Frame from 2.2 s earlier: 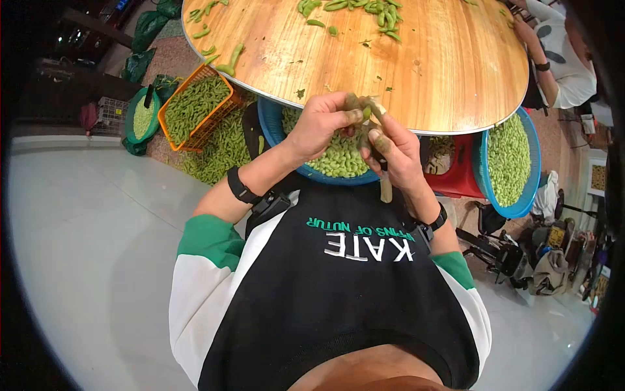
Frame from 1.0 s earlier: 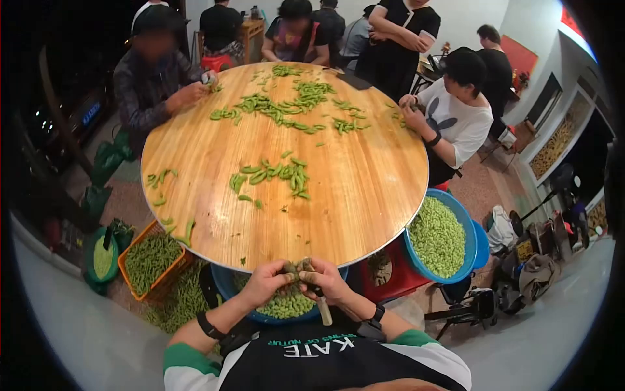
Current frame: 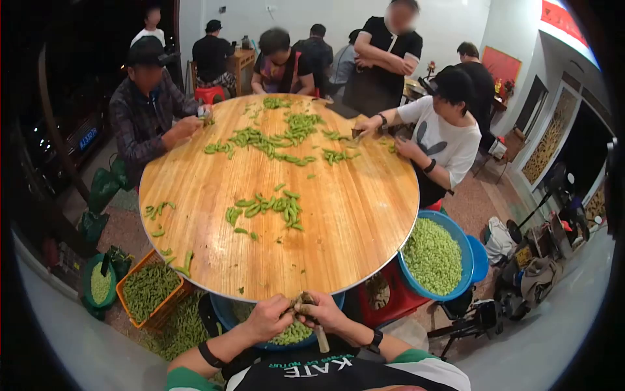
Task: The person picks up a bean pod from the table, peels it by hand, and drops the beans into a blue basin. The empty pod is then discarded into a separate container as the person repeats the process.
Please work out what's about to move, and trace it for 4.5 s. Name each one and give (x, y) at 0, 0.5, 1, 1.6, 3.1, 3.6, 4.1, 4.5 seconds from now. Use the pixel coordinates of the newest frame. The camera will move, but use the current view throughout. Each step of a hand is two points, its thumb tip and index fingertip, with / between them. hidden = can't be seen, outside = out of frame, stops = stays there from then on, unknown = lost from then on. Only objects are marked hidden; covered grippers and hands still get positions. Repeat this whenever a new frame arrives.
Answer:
small knife with cream handle: (319, 330) (317, 330) (319, 322) (297, 306) (312, 310) (308, 311) (311, 316) (309, 320)
green bean pod: hidden hidden hidden hidden (292, 266) (284, 275) (285, 281) (287, 281)
left hand: (292, 314)/(289, 311) (290, 313)/(287, 312) (283, 318)/(285, 315) (233, 247)/(234, 242) (286, 278)/(287, 279) (275, 286)/(273, 285) (276, 286)/(282, 287) (276, 281)/(284, 281)
right hand: (297, 305)/(296, 306) (295, 310)/(296, 308) (299, 315)/(298, 310) (297, 304)/(290, 297) (305, 277)/(292, 273) (298, 281)/(286, 279) (302, 281)/(288, 280) (300, 284)/(285, 285)

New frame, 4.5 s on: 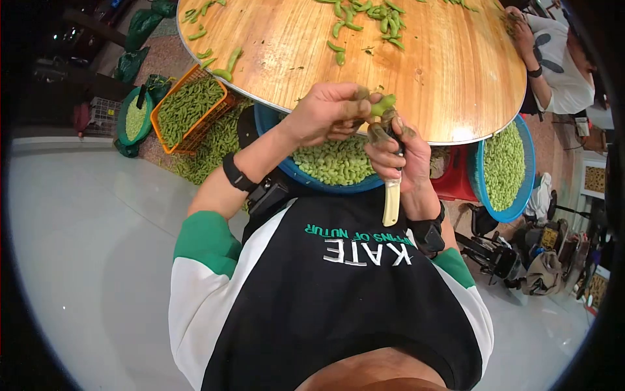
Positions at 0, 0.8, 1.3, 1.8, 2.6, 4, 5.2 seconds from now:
small knife with cream handle: (394, 176) (393, 176) (398, 156) (383, 167) (382, 172) (402, 157) (401, 172)
green bean pod: (382, 106) (385, 103) (384, 120) (367, 148) (369, 155) hidden hidden
green bean pod: (337, 29) (337, 29) (337, 29) (337, 29) (337, 29) (361, 52) (387, 104)
left hand: (365, 101)/(375, 105) (372, 111)/(374, 107) (369, 133)/(370, 127) (361, 155)/(359, 151) (359, 163)/(361, 153) (353, 57)/(350, 57) (373, 108)/(371, 101)
right hand: (402, 118)/(378, 110) (401, 120)/(380, 105) (385, 128)/(394, 106) (368, 159)/(374, 150) (376, 164)/(379, 149) (403, 113)/(389, 96) (403, 118)/(390, 110)

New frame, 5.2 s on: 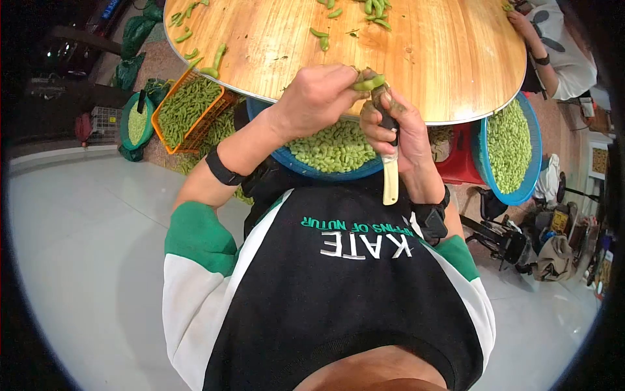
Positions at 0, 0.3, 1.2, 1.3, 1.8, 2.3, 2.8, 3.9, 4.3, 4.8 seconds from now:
small knife with cream handle: (391, 154) (391, 145) (377, 147) (369, 150) (369, 147) (386, 140) (392, 137) (396, 161) (399, 171) (401, 161)
green bean pod: (369, 84) (376, 84) (364, 130) (355, 136) (344, 136) hidden hidden hidden hidden hidden
green bean pod: (335, 14) (335, 14) (335, 14) (335, 14) (335, 14) (334, 11) (379, 70) (378, 93) (388, 94) (382, 102)
left hand: (356, 89)/(354, 82) (367, 91)/(368, 99) (352, 135)/(350, 138) (350, 138)/(352, 139) (326, 152)/(324, 140) (329, 10)/(326, 6) (370, 70)/(374, 70) (367, 99)/(360, 91) (382, 102)/(375, 97) (377, 101)/(379, 103)
right hand: (388, 97)/(374, 90) (384, 102)/(375, 83) (366, 136)/(369, 123) (362, 146)/(359, 133) (360, 143)/(359, 132) (368, 140)/(366, 121) (396, 89)/(380, 72) (398, 104)/(377, 86) (410, 111)/(385, 86) (400, 122)/(382, 95)

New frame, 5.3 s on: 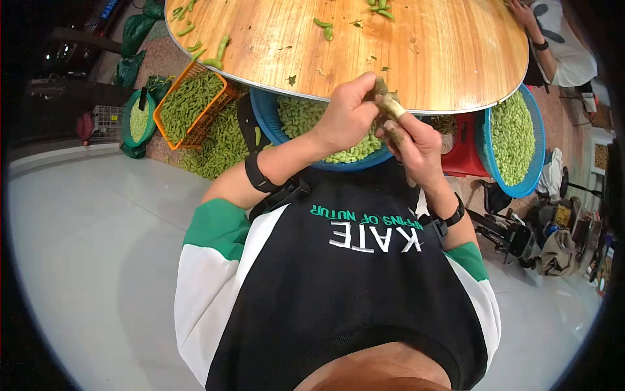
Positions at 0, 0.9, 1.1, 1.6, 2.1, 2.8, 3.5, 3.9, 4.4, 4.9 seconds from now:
small knife with cream handle: (403, 156) (401, 137) (401, 135) (392, 133) (391, 142) (397, 146) (385, 135) (385, 132) (386, 130) (380, 134)
green bean pod: (322, 23) (322, 23) (323, 23) (371, 65) (371, 78) (376, 100) (304, 134) hidden hidden hidden
short green bean pod: (328, 33) (328, 33) (328, 33) (328, 33) (328, 33) (328, 33) (328, 33) (333, 33) (357, 59) (357, 72)
left hand: (377, 106)/(383, 102) (308, 33)/(310, 27) (321, 19)/(321, 13) (364, 67)/(363, 62) (366, 87)/(364, 84) (365, 93)/(374, 95) (306, 138)/(299, 140) (336, 36)/(329, 29) (348, 61)/(351, 51) (354, 77)/(358, 70)
right hand: (390, 125)/(380, 101) (394, 97)/(380, 80) (396, 93)/(380, 79) (390, 83)/(372, 73) (387, 98)/(368, 82) (387, 115)/(372, 96) (370, 134)/(369, 119) (375, 127)/(370, 106) (383, 81)/(367, 69) (377, 84)/(358, 72)

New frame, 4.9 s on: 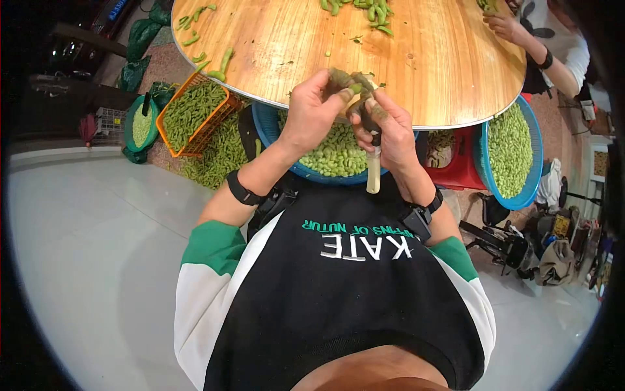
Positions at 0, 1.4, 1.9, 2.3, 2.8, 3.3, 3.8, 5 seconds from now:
small knife with cream handle: (375, 150) (385, 157) (389, 156) (388, 156) (384, 148) (381, 145) (390, 135) (394, 157)
short green bean pod: (354, 89) (360, 104) (367, 116) (364, 118) (358, 114) hidden hidden hidden
green bean pod: hidden hidden hidden hidden hidden outside outside (377, 88)
left hand: (352, 95)/(355, 87) (348, 100)/(357, 105) (357, 113)/(358, 123) (359, 125)/(352, 120) (350, 114)/(347, 119) (251, 139)/(255, 132) outside (363, 90)/(365, 91)
right hand: (373, 101)/(355, 90) (377, 120)/(364, 98) (379, 115)/(372, 111) (375, 120)/(373, 119) (362, 125)/(368, 115) (364, 146)/(361, 130) (391, 93)/(380, 77) (396, 100)/(373, 91)

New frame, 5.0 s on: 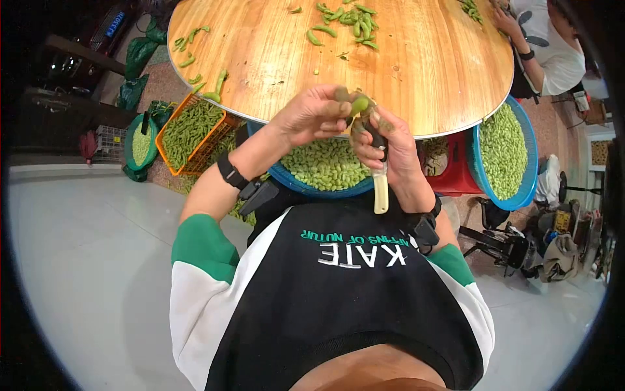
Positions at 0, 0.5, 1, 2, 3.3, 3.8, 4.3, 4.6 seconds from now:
small knife with cream handle: (380, 168) (377, 170) (378, 164) (373, 151) (381, 161) (374, 159) (372, 164) (377, 170)
green bean pod: (358, 105) (359, 101) (355, 105) (350, 139) hidden hidden hidden hidden
curved green bean pod: (313, 39) (313, 39) (313, 39) (313, 39) (309, 36) (355, 97) (353, 105) (355, 112)
left hand: (348, 106)/(350, 107) (347, 112)/(347, 104) (347, 100)/(355, 108) (339, 141)/(341, 140) (314, 35)/(301, 36) (343, 101)/(345, 103) (344, 111)/(343, 112) (344, 112)/(353, 108)
right hand: (379, 113)/(357, 107) (380, 112)/(365, 108) (373, 119)/(362, 114) (357, 142)/(362, 131) (364, 156)/(358, 139) (371, 113)/(356, 104) (369, 120)/(352, 109) (372, 121)/(354, 114)

